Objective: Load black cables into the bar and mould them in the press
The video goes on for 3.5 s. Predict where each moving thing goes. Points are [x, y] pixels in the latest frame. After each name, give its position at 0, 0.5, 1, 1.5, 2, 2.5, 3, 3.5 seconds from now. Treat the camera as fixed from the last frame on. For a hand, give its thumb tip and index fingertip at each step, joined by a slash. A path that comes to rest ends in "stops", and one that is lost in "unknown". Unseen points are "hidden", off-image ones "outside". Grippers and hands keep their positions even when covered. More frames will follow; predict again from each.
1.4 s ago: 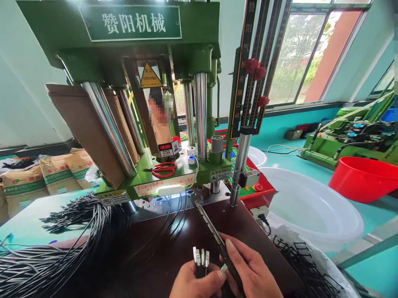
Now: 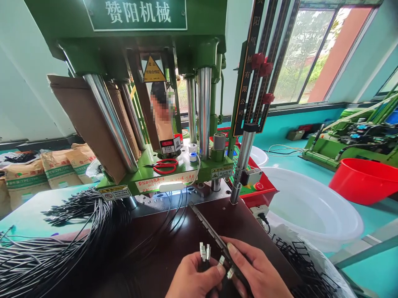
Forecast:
bunch of black cables with metal plugs: [207, 262] [205, 263] [196, 259] [199, 258] [204, 263] [204, 265] [190, 265] [204, 263]
left hand: [228, 263]/[218, 271] [227, 266]/[217, 277] [209, 258]/[206, 252] [214, 257]/[208, 258] [221, 256]/[215, 265] [222, 256]/[214, 265] [203, 252]/[199, 253] [214, 255]/[207, 258]
right hand: [227, 243]/[215, 241] [223, 249]/[210, 247] [230, 249]/[217, 246] [228, 248]/[217, 247] [228, 248]/[216, 248] [228, 251]/[214, 250] [232, 250]/[220, 248] [232, 253]/[219, 252]

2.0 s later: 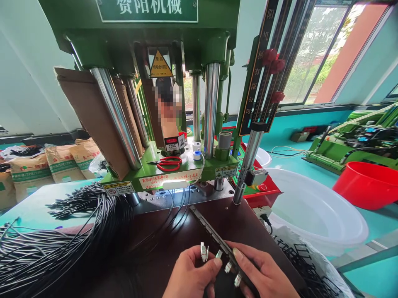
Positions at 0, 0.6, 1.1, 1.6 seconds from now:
bunch of black cables with metal plugs: [207, 262] [207, 263] [193, 263] [207, 262]
left hand: [225, 255]/[217, 264] [225, 256]/[216, 264] [206, 250]/[202, 251] [217, 254]/[209, 256]

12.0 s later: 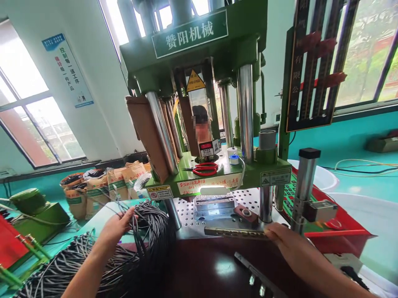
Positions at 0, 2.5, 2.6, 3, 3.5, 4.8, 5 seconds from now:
dark metal loading bar: [239, 233] [261, 253] [261, 253] hidden hidden hidden hidden
bunch of black cables with metal plugs: [260, 291] hidden hidden [220, 226] [212, 220] [221, 222] [227, 222]

